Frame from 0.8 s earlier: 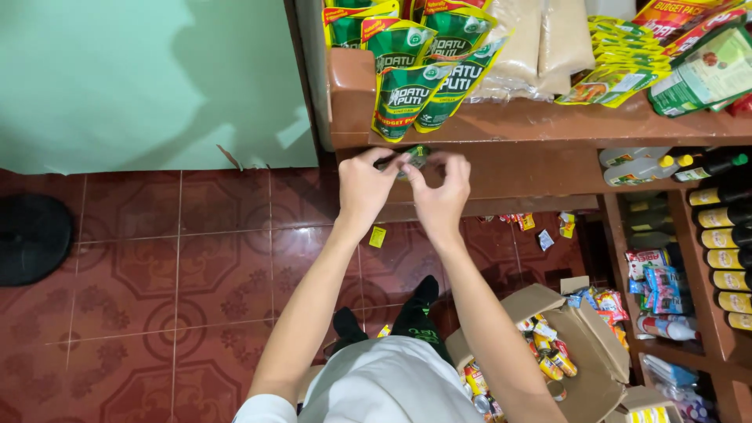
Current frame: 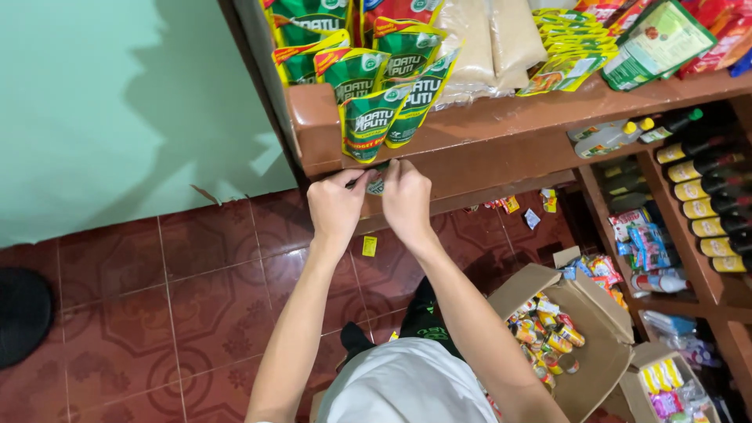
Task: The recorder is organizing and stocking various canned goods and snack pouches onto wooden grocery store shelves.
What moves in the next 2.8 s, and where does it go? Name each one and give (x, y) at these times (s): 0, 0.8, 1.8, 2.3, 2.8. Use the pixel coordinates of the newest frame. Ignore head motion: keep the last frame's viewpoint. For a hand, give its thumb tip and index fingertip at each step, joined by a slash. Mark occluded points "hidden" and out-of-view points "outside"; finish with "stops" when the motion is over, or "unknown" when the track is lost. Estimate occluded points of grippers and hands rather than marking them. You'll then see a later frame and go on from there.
green pineapple tidbits pouch: (376, 181) (388, 178) (419, 175) stops
green pineapple tidbits pouch: (658, 45) (658, 45) (658, 45) (622, 67) (623, 141)
left hand: (370, 172)/(361, 169) (393, 204)/(388, 195) (667, 100)/(659, 82) (629, 59)/(615, 53) (620, 120)/(618, 119)
right hand: (392, 161)/(390, 174) (416, 177)/(404, 197) (649, 100)/(679, 64) (653, 117)/(661, 85) (667, 109)/(659, 111)

